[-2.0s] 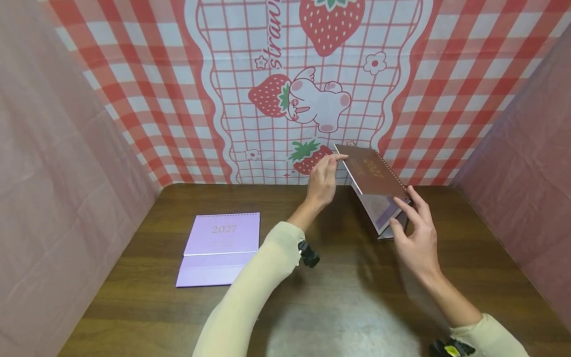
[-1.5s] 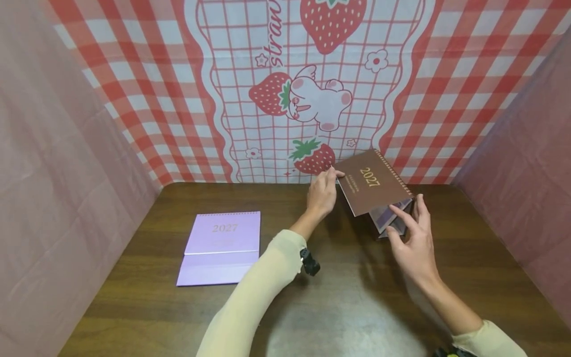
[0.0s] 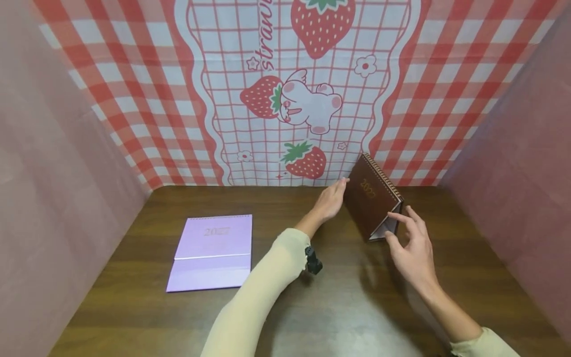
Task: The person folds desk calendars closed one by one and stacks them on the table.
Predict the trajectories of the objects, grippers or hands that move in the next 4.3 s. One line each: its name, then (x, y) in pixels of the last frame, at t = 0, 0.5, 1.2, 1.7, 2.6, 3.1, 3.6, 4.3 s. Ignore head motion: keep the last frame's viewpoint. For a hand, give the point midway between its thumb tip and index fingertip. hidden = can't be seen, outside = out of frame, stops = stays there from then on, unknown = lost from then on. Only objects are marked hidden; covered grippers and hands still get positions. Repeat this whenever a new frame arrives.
left hand: (352, 177) (352, 166) (351, 165) (342, 169) (337, 172) (338, 174) (333, 179) (330, 186)
right hand: (393, 223) (395, 219) (384, 219) (386, 215) (392, 210) (390, 210) (394, 202) (399, 196)

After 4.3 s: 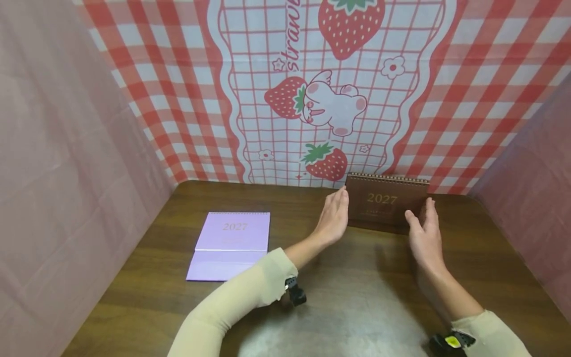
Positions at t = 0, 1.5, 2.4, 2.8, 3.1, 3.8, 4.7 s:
brown 2027 desk calendar: (385, 202) (384, 203) (368, 207) (357, 208) (349, 210) (335, 211) (336, 212)
right hand: (423, 202) (428, 193) (413, 198) (402, 201) (394, 203) (377, 205) (382, 194)

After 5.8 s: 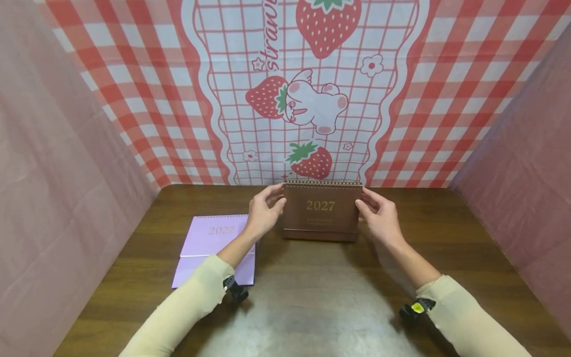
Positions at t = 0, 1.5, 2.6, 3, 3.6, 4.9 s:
brown 2027 desk calendar: (321, 210) (320, 236) (321, 247) stops
left hand: (290, 192) (289, 214) (294, 221) (316, 227) (318, 240) (313, 248)
right hand: (364, 194) (353, 212) (349, 214) (329, 220) (323, 239) (329, 250)

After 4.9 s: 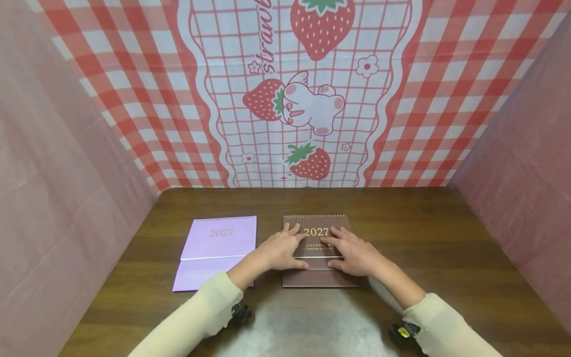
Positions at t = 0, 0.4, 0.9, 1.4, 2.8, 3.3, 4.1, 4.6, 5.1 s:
brown 2027 desk calendar: (319, 250) (319, 251) (319, 251) (320, 250) (320, 250) (319, 247) (315, 243) (302, 243) (281, 244)
left hand: (313, 248) (312, 250) (311, 251) (301, 231) (298, 228) (297, 226) (295, 225) (283, 223) (262, 225)
right hand: (328, 250) (330, 253) (330, 254) (350, 228) (345, 233) (344, 233) (339, 232) (328, 232) (309, 232)

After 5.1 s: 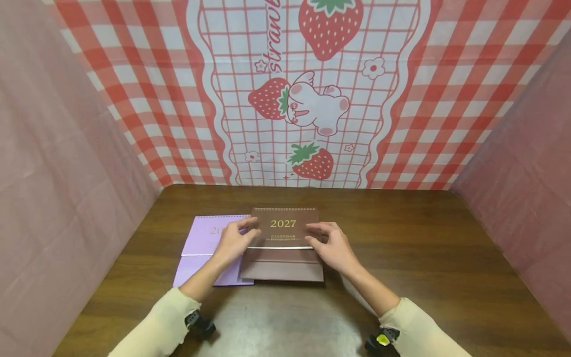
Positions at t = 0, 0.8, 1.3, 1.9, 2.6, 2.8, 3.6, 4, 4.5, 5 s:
brown 2027 desk calendar: (283, 243) (255, 243) (233, 244) (216, 247) (220, 250) stops
left hand: (264, 223) (236, 224) (214, 222) (196, 223) (203, 224) (203, 224) (204, 225) (202, 220) (213, 217) (228, 217)
right hand: (311, 232) (285, 233) (265, 234) (246, 238) (249, 242) (247, 245) (247, 247) (249, 238) (276, 233) (308, 228)

